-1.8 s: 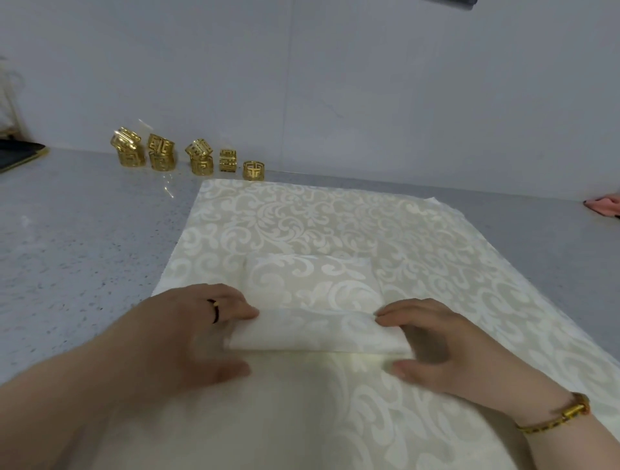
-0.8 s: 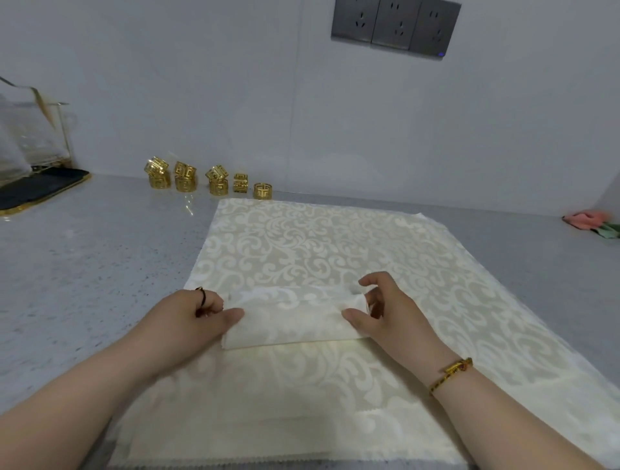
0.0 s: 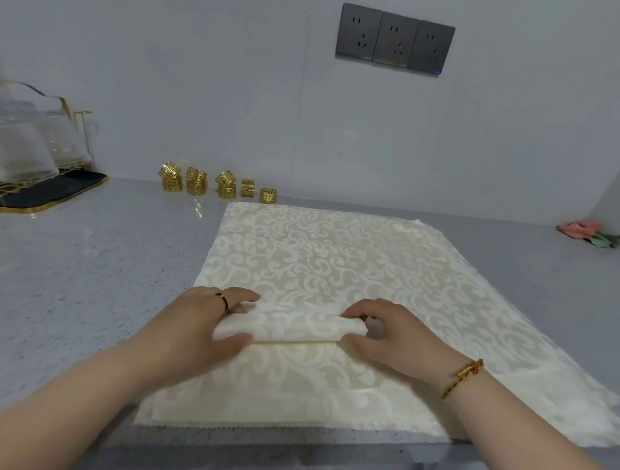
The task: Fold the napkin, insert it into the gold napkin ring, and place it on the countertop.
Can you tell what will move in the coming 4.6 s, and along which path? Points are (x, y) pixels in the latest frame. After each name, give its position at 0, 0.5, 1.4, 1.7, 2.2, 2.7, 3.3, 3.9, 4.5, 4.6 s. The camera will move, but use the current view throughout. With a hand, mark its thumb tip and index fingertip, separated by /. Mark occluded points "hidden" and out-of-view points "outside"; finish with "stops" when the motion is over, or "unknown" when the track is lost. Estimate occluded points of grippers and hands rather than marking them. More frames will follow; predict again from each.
cream patterned napkin: (289, 325) (289, 313) (283, 314) (288, 313) (320, 316) (201, 266) (168, 262) (170, 261) (173, 259) (176, 261)
gold napkin ring: (268, 196) (268, 196) (268, 196) (268, 196) (268, 196) (268, 196) (268, 196) (259, 192) (275, 203) (275, 216)
left hand: (258, 323)/(269, 290) (270, 284)/(275, 262) (278, 324)/(300, 280) (295, 322)/(306, 273) (334, 310)/(327, 291) (265, 253)/(258, 235) (229, 240)/(226, 230) (223, 249)/(221, 254) (236, 235)/(232, 230) (238, 240)/(234, 234)
right hand: (337, 332)/(330, 316) (326, 295)/(343, 308) (329, 312)/(318, 296) (327, 316)/(324, 306) (330, 310)/(330, 302) (340, 287)/(334, 278) (285, 211)/(284, 206) (263, 195)/(264, 191) (271, 205)/(273, 208) (271, 219)/(271, 219)

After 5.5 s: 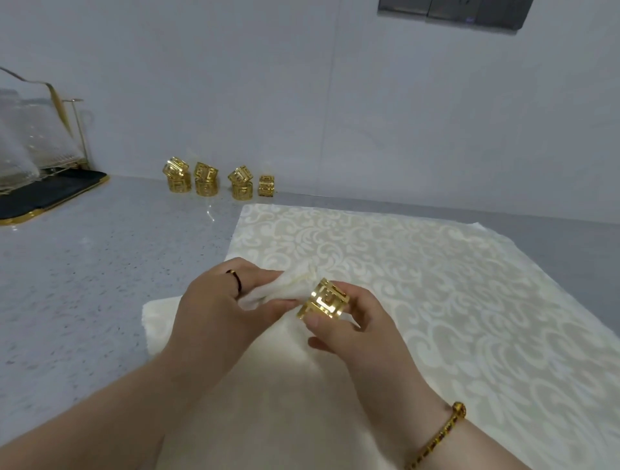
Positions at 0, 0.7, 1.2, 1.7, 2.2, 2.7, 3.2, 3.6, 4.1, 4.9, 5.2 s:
cream patterned napkin: (232, 305) (245, 329) (236, 336) (284, 331) (276, 331) (283, 343) (282, 340) (282, 348) (189, 392) outside outside
gold napkin ring: (325, 302) (309, 316) (297, 324) (287, 323) (279, 325) (292, 336) (296, 336) (299, 342) (220, 375) outside outside
left hand: (312, 302)/(311, 293) (311, 348)/(290, 289) (323, 347)/(310, 301) (303, 353)/(297, 320) (307, 349)/(301, 284) (303, 367)/(306, 269) (255, 358)/(273, 288) (249, 356)/(272, 302) (176, 390)/(180, 351) outside outside
right hand: (299, 316)/(311, 281) (291, 332)/(315, 281) (302, 305)/(316, 324) (341, 299)/(338, 311) (317, 328)/(325, 269) (300, 361)/(296, 301) (299, 352)/(297, 306) (291, 352)/(282, 307) (247, 363)/(235, 331) outside outside

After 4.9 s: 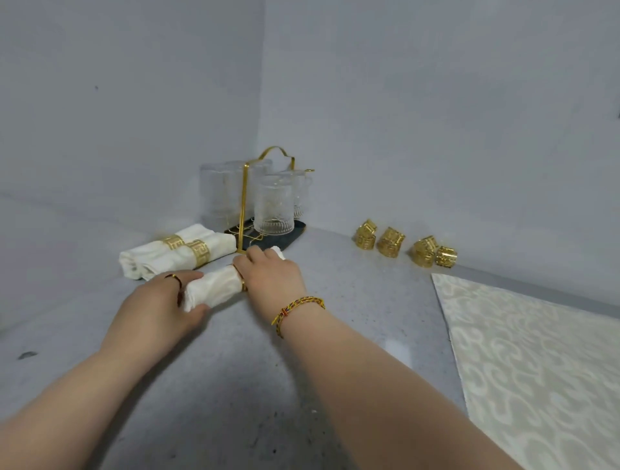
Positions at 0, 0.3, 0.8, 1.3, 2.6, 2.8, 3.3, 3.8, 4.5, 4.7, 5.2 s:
cream patterned napkin: (231, 280) (206, 266) (206, 266) (205, 266) hidden hidden hidden hidden hidden hidden hidden
gold napkin ring: (240, 276) (216, 262) (217, 258) (216, 257) (386, 363) (386, 363) (386, 363) (386, 363) hidden hidden hidden
cream patterned napkin: (547, 373) (547, 373) (547, 373) (547, 373) (547, 373) outside outside outside outside outside outside
left hand: (204, 303)/(204, 270) (181, 299)/(172, 260) (181, 294)/(169, 261) (187, 295)/(168, 259) outside outside outside (452, 390)/(448, 391) (448, 345)/(440, 348) (440, 337)/(432, 341) outside
right hand: (252, 267)/(239, 249) (227, 257)/(213, 239) (229, 269)/(239, 250) (214, 275)/(227, 255) outside outside outside unknown

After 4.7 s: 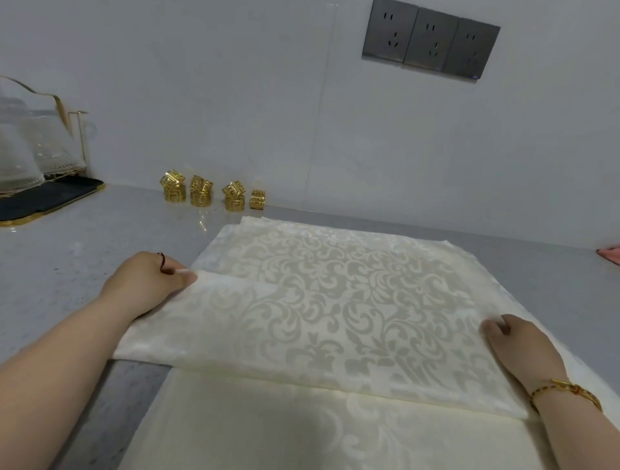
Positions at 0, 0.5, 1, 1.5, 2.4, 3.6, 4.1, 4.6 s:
cream patterned napkin: (339, 305) (340, 308) (337, 304) (337, 304) (319, 304) (326, 326) (335, 345) (323, 343)
left hand: (193, 270)/(189, 276) (288, 355)/(310, 311) (279, 348)/(310, 306) (271, 327)/(277, 287) (247, 315)/(278, 280) (200, 350)/(232, 280) (231, 332)/(263, 314) (236, 331)/(255, 314)
right hand: (491, 322)/(500, 346) (484, 324)/(490, 335) (299, 380)/(289, 319) (377, 321)/(381, 295) (330, 241)/(334, 234) (331, 326)/(331, 326) (417, 406)/(423, 403) (407, 338)/(415, 322)

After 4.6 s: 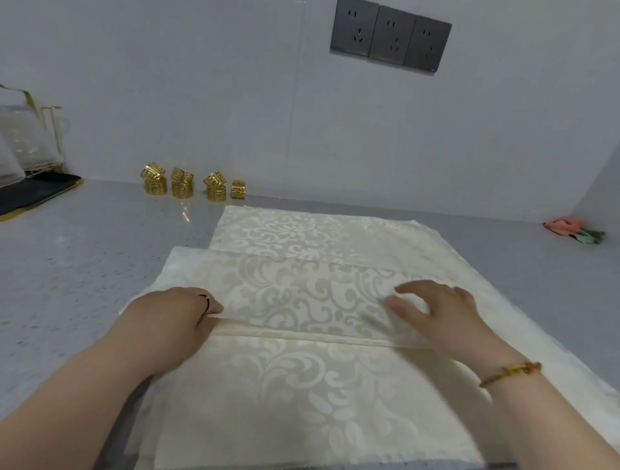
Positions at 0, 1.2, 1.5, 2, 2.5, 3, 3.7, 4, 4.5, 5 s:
cream patterned napkin: (305, 300) (334, 304) (331, 306) (329, 299) (294, 324) (349, 288) (360, 317) (366, 319) (358, 322) (358, 322)
left hand: (229, 299)/(245, 286) (226, 254)/(218, 246) (201, 244)/(192, 243) (169, 303)/(166, 309) (129, 252)/(160, 257) (380, 286)/(370, 314) (339, 358)/(326, 290) (336, 363)/(324, 294) (329, 370)/(312, 292) (322, 375)/(314, 292)
right hand: (374, 293)/(382, 284) (286, 283)/(294, 260) (285, 283)/(293, 258) (275, 296)/(273, 268) (236, 295)/(225, 284) (355, 250)/(346, 269) (399, 302)/(415, 306) (411, 306)/(425, 315) (343, 324)/(345, 286) (359, 292)/(366, 256)

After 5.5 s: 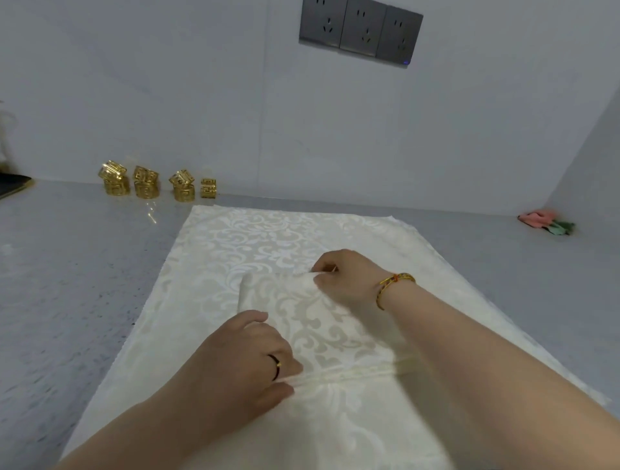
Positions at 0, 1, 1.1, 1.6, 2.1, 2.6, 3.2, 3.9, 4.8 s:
cream patterned napkin: (325, 325) (293, 365) (289, 362) (283, 364) (278, 352) (276, 346) (278, 342) (281, 330) (277, 309)
left hand: (295, 390)/(292, 387) outside/(268, 381) (243, 414)/(256, 362) (236, 414)/(236, 411) (210, 398)/(188, 427) (221, 356)/(175, 404) (215, 362)/(215, 379) (232, 347)/(232, 348) (233, 335)/(248, 317)
right hand: (316, 275)/(309, 275) (328, 350)/(347, 290) (314, 391)/(341, 298) (350, 418)/(329, 382) (337, 394)/(336, 406) (327, 357)/(330, 356) (340, 379)/(333, 360) (335, 342)/(333, 352) (326, 333)/(323, 324)

